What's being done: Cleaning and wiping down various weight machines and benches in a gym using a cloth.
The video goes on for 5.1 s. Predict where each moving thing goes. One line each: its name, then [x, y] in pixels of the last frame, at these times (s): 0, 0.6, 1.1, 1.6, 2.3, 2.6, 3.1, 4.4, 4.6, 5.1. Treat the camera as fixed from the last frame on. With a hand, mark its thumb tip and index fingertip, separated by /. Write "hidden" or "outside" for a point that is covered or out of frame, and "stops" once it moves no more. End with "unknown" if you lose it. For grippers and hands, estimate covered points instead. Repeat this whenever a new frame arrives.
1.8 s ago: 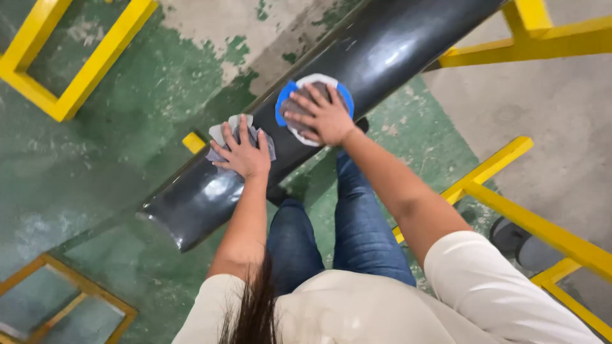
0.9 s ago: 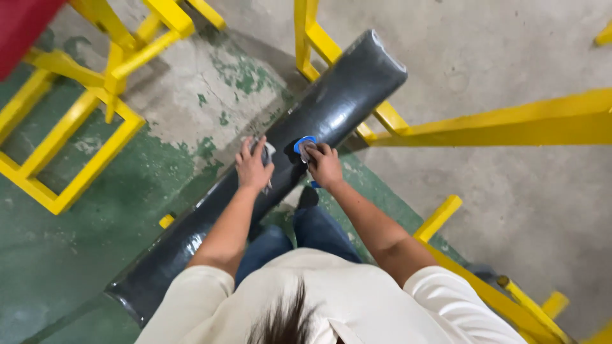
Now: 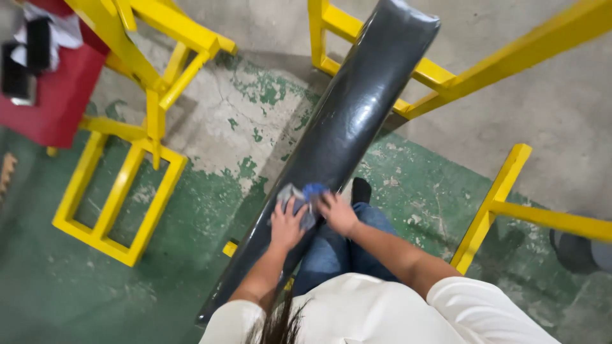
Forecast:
grey cloth: [295, 204] [399, 89] outside outside outside outside outside outside outside outside
blue, white and brown round cloth: [317, 196] [448, 93] outside outside outside outside outside outside outside outside
left hand: [299, 227]/[306, 206] [398, 114]/[411, 81] [590, 5]/outside outside outside outside outside outside outside outside
right hand: [325, 216]/[314, 199] [440, 116]/[453, 95] outside outside outside outside outside outside outside outside

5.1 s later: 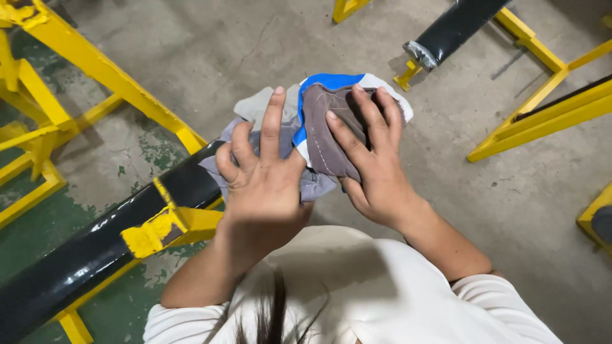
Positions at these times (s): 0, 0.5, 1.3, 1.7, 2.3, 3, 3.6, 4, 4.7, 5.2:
grey cloth: [268, 143] [312, 112] [389, 99] [498, 112] outside outside outside outside outside outside
blue, white and brown round cloth: [344, 122] [364, 110] [424, 131] [542, 148] outside outside outside outside outside outside
left hand: [302, 198]/[318, 141] [337, 141]/[336, 117] [378, 138]/[408, 117] [471, 150]/[505, 135] outside outside outside outside outside outside
right hand: [344, 165]/[328, 118] [352, 141]/[352, 104] [390, 152]/[421, 120] [494, 163]/[541, 140] outside outside outside outside outside outside

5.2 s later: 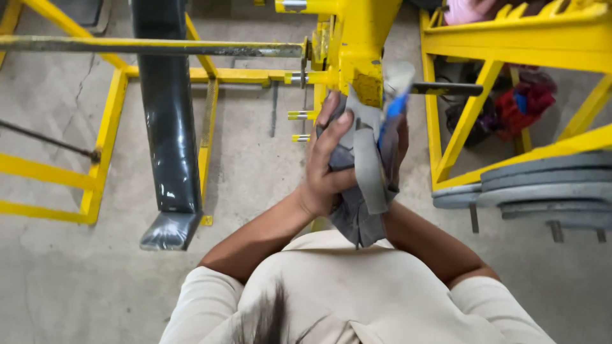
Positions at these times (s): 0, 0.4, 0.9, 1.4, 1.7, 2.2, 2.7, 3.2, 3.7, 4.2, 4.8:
grey cloth: [360, 172] [300, 157] [293, 145] [313, 151] [305, 189] [320, 168] [379, 135] [376, 142] [347, 159] [347, 23] outside
blue, white and brown round cloth: [393, 119] [376, 173] [346, 177] [340, 202] [327, 222] [377, 175] [442, 146] [410, 169] [371, 154] [403, 9] [383, 37]
left hand: [363, 172]/[361, 146] [333, 157]/[320, 124] [297, 183]/[323, 138] [318, 144]/[350, 156] [319, 178]/[329, 188] [338, 146]/[350, 165] [400, 119]/[420, 128] [392, 151]/[392, 130] [340, 140]/[333, 129] [363, 31]/outside outside
right hand: [366, 150]/[386, 104] [332, 179]/[388, 133] [289, 220]/[334, 186] [307, 209]/[315, 194] [314, 226]/[312, 203] [343, 196]/[355, 178] [422, 162]/[498, 138] [417, 175]/[424, 153] [381, 135]/[360, 123] [398, 34]/outside outside

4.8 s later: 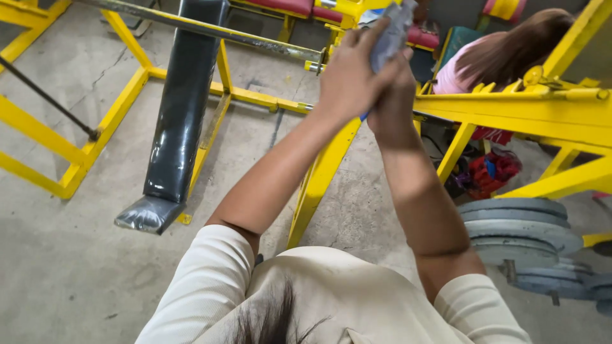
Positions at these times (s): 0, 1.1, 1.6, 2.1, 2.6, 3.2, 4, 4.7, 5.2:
grey cloth: [390, 40] [332, 107] [318, 144] [323, 123] [325, 138] [331, 155] [339, 180] [343, 186] [342, 199]
blue, white and brown round cloth: [367, 113] [385, 116] [359, 155] [351, 168] [355, 169] [370, 178] [393, 190] [391, 201] [392, 192]
left hand: [406, 61]/[385, 17] [350, 142]/[321, 91] [329, 167]/[323, 149] [332, 140]/[322, 102] [337, 177]/[315, 126] [339, 171]/[342, 145] [348, 206]/[351, 178] [339, 209]/[347, 176] [337, 220]/[357, 190]
right hand: [398, 50]/[375, 35] [358, 147]/[364, 119] [347, 163]/[336, 151] [349, 173]/[343, 156] [346, 180]/[337, 173] [366, 174]/[356, 168] [365, 191]/[376, 178] [386, 196]/[377, 189] [398, 186]/[393, 172]

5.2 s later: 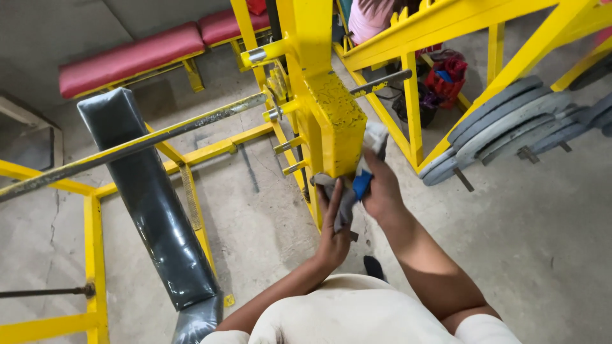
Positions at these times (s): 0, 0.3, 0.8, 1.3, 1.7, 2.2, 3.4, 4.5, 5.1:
grey cloth: [337, 199] [342, 188] [356, 158] [358, 178] [351, 171] [356, 82] [364, 159] [368, 140] [361, 153]
blue, white and brown round cloth: [369, 158] [371, 182] [376, 124] [368, 150] [364, 142] hidden hidden hidden hidden
left hand: [347, 217]/[341, 182] [365, 210]/[320, 176] [369, 178]/[376, 153] [381, 190]/[387, 168] [389, 185]/[381, 161] [396, 94]/[396, 61] [386, 167]/[397, 151] [391, 147]/[394, 139] [383, 162]/[380, 154]
right hand: [369, 151]/[356, 141] [366, 152]/[347, 150] [373, 103]/[340, 119] [362, 136]/[337, 150] [346, 123]/[329, 140] [346, 40]/[324, 72] [362, 123]/[340, 136] [379, 104]/[349, 112] [365, 131]/[342, 140]

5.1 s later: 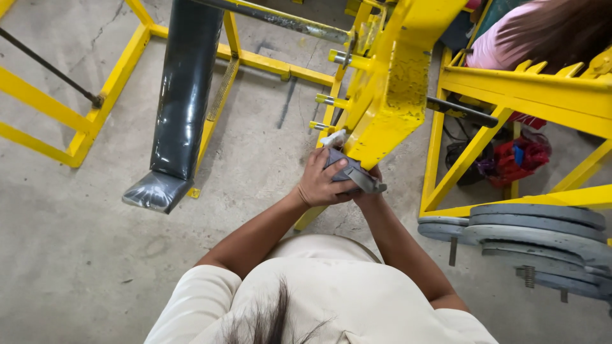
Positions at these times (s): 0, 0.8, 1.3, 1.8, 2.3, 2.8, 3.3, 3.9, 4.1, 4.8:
grey cloth: [346, 166] [341, 171] [353, 145] [323, 167] [307, 152] [315, 172] [312, 149] [326, 143] [327, 122] [304, 192]
blue, white and brown round cloth: hidden hidden [421, 146] [354, 183] [335, 174] [351, 145] [341, 147] [359, 125] [366, 97] [325, 188]
left hand: [356, 191]/[358, 182] [337, 191]/[347, 183] [360, 185]/[336, 116] [331, 187]/[319, 143] [317, 178]/[302, 138] [331, 192]/[304, 145] [330, 174]/[299, 133] [338, 173]/[339, 143] [341, 158]/[347, 127] [309, 204]/[318, 185]
right hand: [371, 154]/[347, 142] [360, 156]/[345, 150] [406, 160]/[399, 138] [356, 182]/[343, 166] [355, 142]/[335, 132] [352, 153]/[315, 139] [355, 123]/[330, 122] [377, 103]/[335, 97] [395, 83]/[346, 74] [326, 164]/[310, 154]

